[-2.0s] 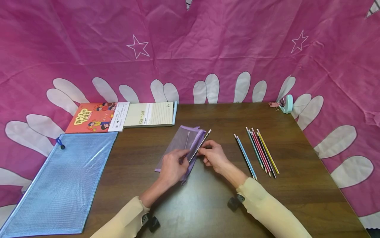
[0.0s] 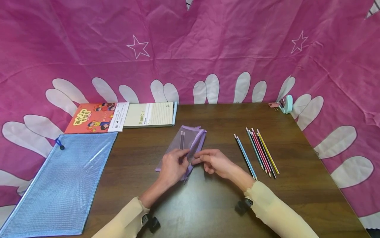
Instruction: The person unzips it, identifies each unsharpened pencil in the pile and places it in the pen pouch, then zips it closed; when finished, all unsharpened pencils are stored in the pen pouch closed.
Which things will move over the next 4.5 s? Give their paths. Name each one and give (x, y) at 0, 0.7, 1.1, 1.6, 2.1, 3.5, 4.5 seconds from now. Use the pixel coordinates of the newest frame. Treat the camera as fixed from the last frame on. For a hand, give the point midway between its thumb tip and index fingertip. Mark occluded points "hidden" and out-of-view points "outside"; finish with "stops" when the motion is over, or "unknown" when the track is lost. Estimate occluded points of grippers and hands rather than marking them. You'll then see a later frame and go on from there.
right hand: (195, 158) (226, 150) (245, 143) (256, 145) (260, 146) (259, 147) (257, 149)

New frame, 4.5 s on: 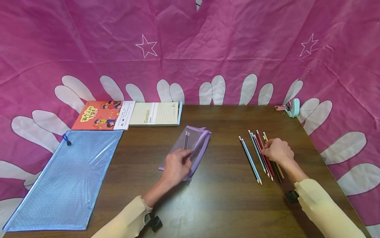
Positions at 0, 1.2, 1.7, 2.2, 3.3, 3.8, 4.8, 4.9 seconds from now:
red pencil: (265, 152) (258, 147) (251, 146) (243, 147) (218, 147) (209, 149) (201, 148) (200, 148)
right hand: (262, 152) (257, 147) (252, 146) (243, 145) (217, 146) (209, 148) (198, 154) (197, 154)

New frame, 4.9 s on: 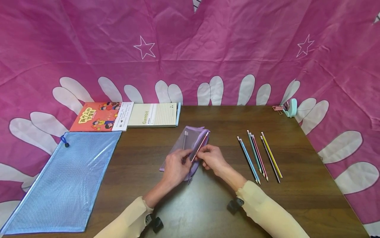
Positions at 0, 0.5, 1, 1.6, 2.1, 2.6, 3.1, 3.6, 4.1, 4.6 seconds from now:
right hand: (196, 154) (195, 155) (192, 155) (197, 158) (217, 155) (236, 151) (249, 149) (264, 151) (269, 152) (268, 153)

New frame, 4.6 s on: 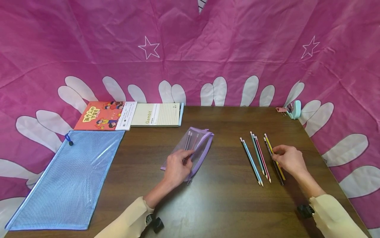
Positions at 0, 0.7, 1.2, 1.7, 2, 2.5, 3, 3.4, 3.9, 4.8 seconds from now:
black striped pencil: (273, 160) (273, 160) (272, 161) (273, 160) (274, 159) (272, 156) (264, 155) (253, 154) (242, 154) (221, 154)
right hand: (272, 154) (271, 156) (269, 156) (270, 155) (271, 154) (269, 152) (260, 149) (250, 149) (239, 149) (219, 150)

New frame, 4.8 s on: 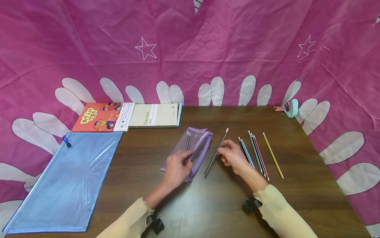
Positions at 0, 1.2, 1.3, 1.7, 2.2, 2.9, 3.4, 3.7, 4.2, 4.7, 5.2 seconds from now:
black striped pencil: (216, 153) (203, 151) (202, 151) (200, 150) (197, 150) (194, 149) hidden hidden hidden hidden hidden
right hand: (217, 149) (202, 153) (201, 153) (198, 154) (197, 155) (193, 157) (204, 160) (216, 160) (247, 148) (264, 146) (273, 149)

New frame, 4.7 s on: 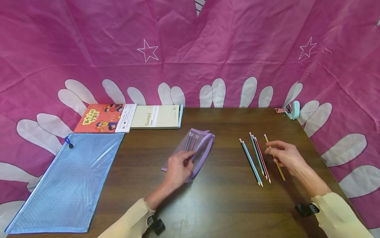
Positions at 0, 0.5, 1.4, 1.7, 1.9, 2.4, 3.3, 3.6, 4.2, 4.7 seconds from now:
yellow pencil: (275, 158) (275, 158) (275, 158) (270, 156) (271, 157) (272, 157) (273, 156) (274, 155) (268, 150) (261, 151)
right hand: (266, 148) (274, 150) (274, 153) (273, 153) (272, 153) (272, 152) (271, 153) (271, 153) (268, 149) (262, 147)

